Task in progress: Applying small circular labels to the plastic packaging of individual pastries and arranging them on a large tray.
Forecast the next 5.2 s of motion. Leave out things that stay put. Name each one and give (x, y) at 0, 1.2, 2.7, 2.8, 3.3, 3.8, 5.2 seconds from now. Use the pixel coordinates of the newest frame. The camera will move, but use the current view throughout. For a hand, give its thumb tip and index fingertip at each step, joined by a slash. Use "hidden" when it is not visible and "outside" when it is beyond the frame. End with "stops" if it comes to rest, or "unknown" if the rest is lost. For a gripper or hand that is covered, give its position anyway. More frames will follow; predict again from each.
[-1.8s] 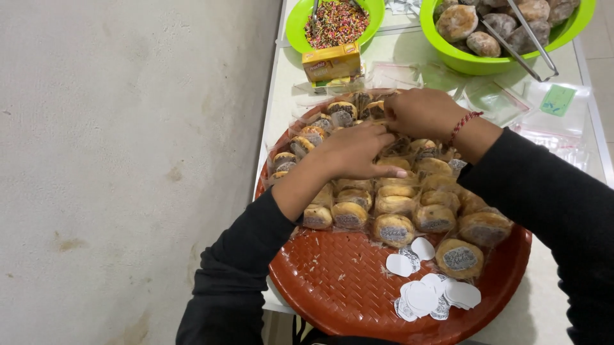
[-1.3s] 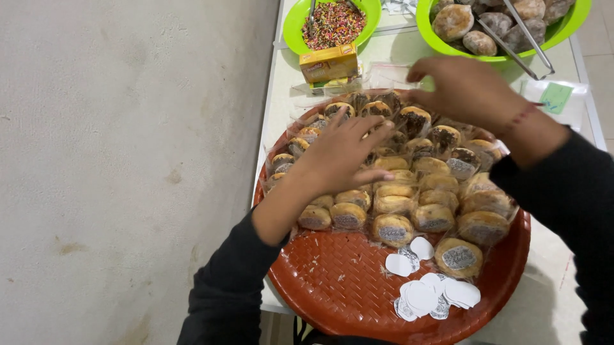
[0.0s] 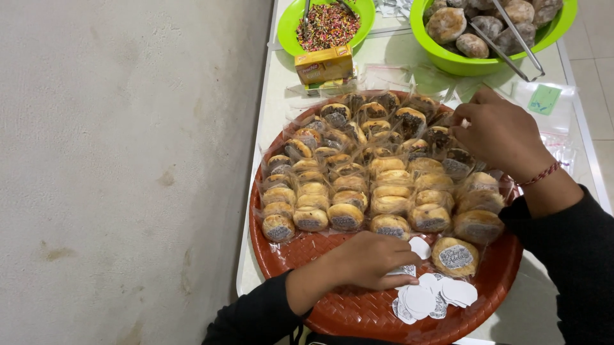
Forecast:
wrapped chocolate-topped pastry: (438, 138) (401, 232) (353, 213) (361, 223) (371, 240) (370, 236) (370, 228)
round printed label: (400, 269) (400, 269) (401, 231) (404, 224) (405, 224) (402, 228) (392, 226)
left hand: (415, 281)/(420, 264) (384, 267)/(377, 194) (363, 234)/(364, 204) (363, 243)/(372, 217) (366, 251)/(379, 224) (370, 246)/(382, 214) (378, 230)/(382, 197)
right hand: (452, 127)/(455, 126) (426, 224)/(426, 218) (403, 232)/(397, 223) (410, 223)/(406, 201) (412, 220)/(420, 199) (408, 226)/(412, 204) (429, 210)/(413, 202)

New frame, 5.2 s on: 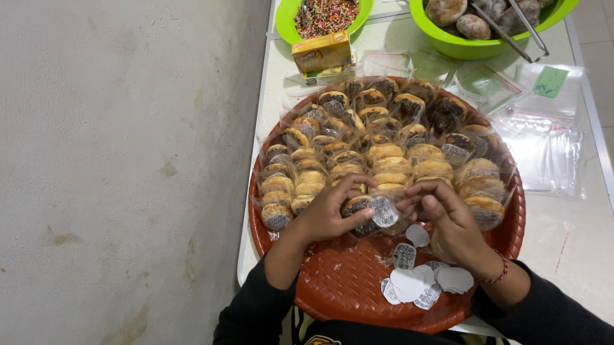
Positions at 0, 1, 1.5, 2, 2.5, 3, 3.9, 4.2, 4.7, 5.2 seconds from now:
wrapped chocolate-topped pastry: (362, 215) (385, 231) (385, 233) (384, 234) (383, 236) (383, 237) (380, 220) (389, 220) (472, 93) (454, 80)
round printed label: (384, 212) (392, 212) (390, 222) (389, 226) (387, 232) (387, 241) (382, 230) (388, 229) (469, 100) (453, 89)
left hand: (371, 217)/(376, 184) (380, 232)/(392, 182) (379, 229)/(391, 183) (377, 227)/(389, 182) (379, 228)/(390, 182) (380, 232)/(393, 183) (378, 237)/(385, 178) (378, 236)/(383, 179) (381, 229)/(392, 210) (383, 235)/(395, 222)
right hand: (424, 196)/(409, 189) (415, 202)/(398, 192) (413, 205)/(395, 206) (415, 208)/(397, 212) (411, 212)/(394, 213) (407, 222)/(389, 227) (390, 229)/(390, 187) (398, 237)/(393, 203) (490, 106)/(506, 84) (476, 95)/(488, 74)

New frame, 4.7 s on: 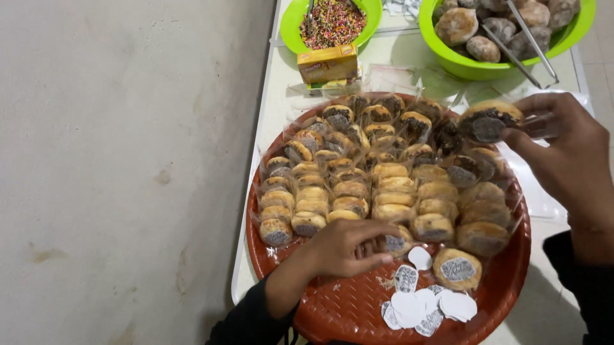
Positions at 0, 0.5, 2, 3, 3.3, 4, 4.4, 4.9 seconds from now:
wrapped chocolate-topped pastry: (490, 122) (468, 105) (449, 145) stops
wrapped chocolate-topped pastry: (449, 134) (449, 134) (464, 127) (374, 231) (382, 237) (372, 249) (373, 249) (377, 246)
round printed label: (487, 129) (467, 114) hidden (445, 150) stops
round printed label: (419, 258) (419, 258) (419, 258) (419, 258) (417, 254) (422, 236) (417, 239) (415, 247)
left hand: (388, 255)/(400, 235) (390, 262)/(403, 248) (391, 256)/(403, 245) (376, 251)/(375, 220) (377, 259)/(383, 224) (367, 267)/(377, 238) (369, 267)/(379, 240) (373, 266)/(386, 231)
right hand: (503, 133)/(521, 112) (487, 119)/(500, 99) (480, 114)/(487, 117) (452, 248)/(445, 234) (430, 256)/(418, 236) (435, 244)/(426, 229) (423, 238)/(401, 232) (422, 243)/(407, 203)

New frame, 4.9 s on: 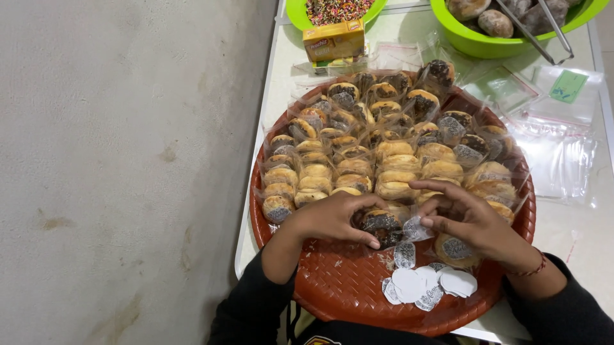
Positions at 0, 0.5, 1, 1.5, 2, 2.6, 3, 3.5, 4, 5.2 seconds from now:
wrapped chocolate-topped pastry: (380, 227) (385, 229) (386, 217) (388, 217) (389, 218) (389, 217) (389, 216) (389, 217) (390, 219) (550, 63)
round printed label: (417, 228) (403, 234) (401, 217) (394, 217) (394, 222) (393, 225) (392, 225) (392, 226) (390, 229) (540, 68)
left hand: (375, 245)/(389, 212) (380, 249)/(392, 218) (383, 238)/(390, 205) (385, 238)/(392, 202) (386, 241)/(390, 206) (386, 241)/(390, 206) (385, 240)/(390, 205) (385, 241)/(391, 205) (386, 239)/(390, 207) (397, 259)/(405, 222)
right hand: (425, 223)/(411, 184) (418, 233)/(406, 192) (447, 215)/(432, 200) (437, 224)/(418, 214) (429, 233)/(405, 214) (428, 235)/(402, 219) (430, 235)/(407, 221) (428, 237)/(405, 222) (422, 242)/(403, 222) (548, 77)/(570, 69)

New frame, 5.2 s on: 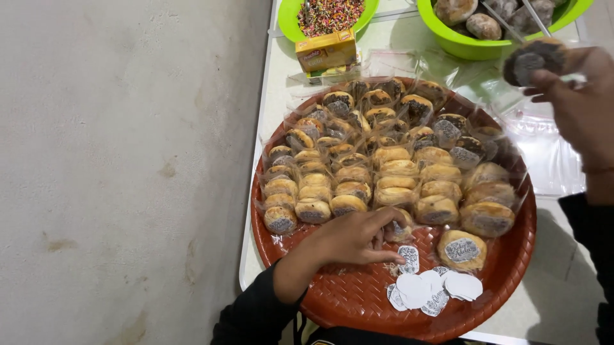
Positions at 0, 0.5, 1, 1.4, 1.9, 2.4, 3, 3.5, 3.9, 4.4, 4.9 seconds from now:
wrapped chocolate-topped pastry: (534, 63) (494, 76) (482, 94) (468, 106) (463, 111) stops
wrapped chocolate-topped pastry: (415, 109) (415, 109) (415, 109) (415, 109) (415, 109) (415, 109) (415, 109) (415, 109) (415, 109) (427, 87) (402, 222)
round printed label: (528, 68) (487, 79) (472, 100) hidden hidden hidden hidden hidden hidden hidden hidden
left hand: (398, 263)/(404, 226) (396, 254)/(402, 223) (396, 253)/(402, 227) (396, 253)/(402, 227) (397, 252)/(402, 229) (398, 253)/(402, 233) (397, 254)/(405, 229) (405, 277)/(418, 258) (386, 257)/(411, 252) (414, 253)/(421, 247) (394, 245)/(376, 174)
right hand: (536, 76)/(557, 67) (490, 85)/(515, 80) (483, 105)/(498, 92) (473, 114)/(486, 110) (490, 116)/(481, 119) (480, 113)/(488, 109) (444, 323)/(453, 307) (423, 201)/(422, 194) (458, 106)/(457, 101) (450, 89)/(455, 81) (426, 193)/(421, 191)

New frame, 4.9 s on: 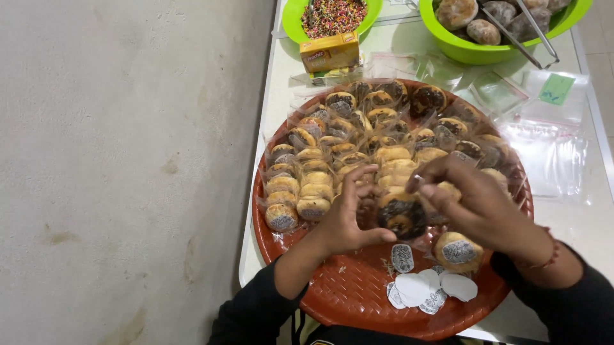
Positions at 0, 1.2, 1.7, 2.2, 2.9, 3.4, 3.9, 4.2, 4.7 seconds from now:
wrapped chocolate-topped pastry: (402, 216) (383, 207) (374, 196) (380, 201) (380, 215) (386, 220) (387, 215) stops
round printed label: (402, 258) hidden (430, 213) (430, 204) (421, 206) (414, 215) (406, 208) (405, 206) (399, 212)
left hand: (395, 237)/(377, 169) (392, 226)/(379, 173) (379, 207)/(372, 175) (384, 216)/(386, 180) (378, 219)/(388, 179) (384, 225)/(393, 182) (385, 221)/(390, 178) stops
right hand: (426, 187)/(420, 186) (411, 252)/(382, 234) (420, 226)/(425, 201) (423, 214)/(414, 203) (436, 203)/(428, 195) (429, 214)/(430, 206) (441, 200)/(421, 197) (440, 200)/(419, 195) (436, 208)/(411, 200)

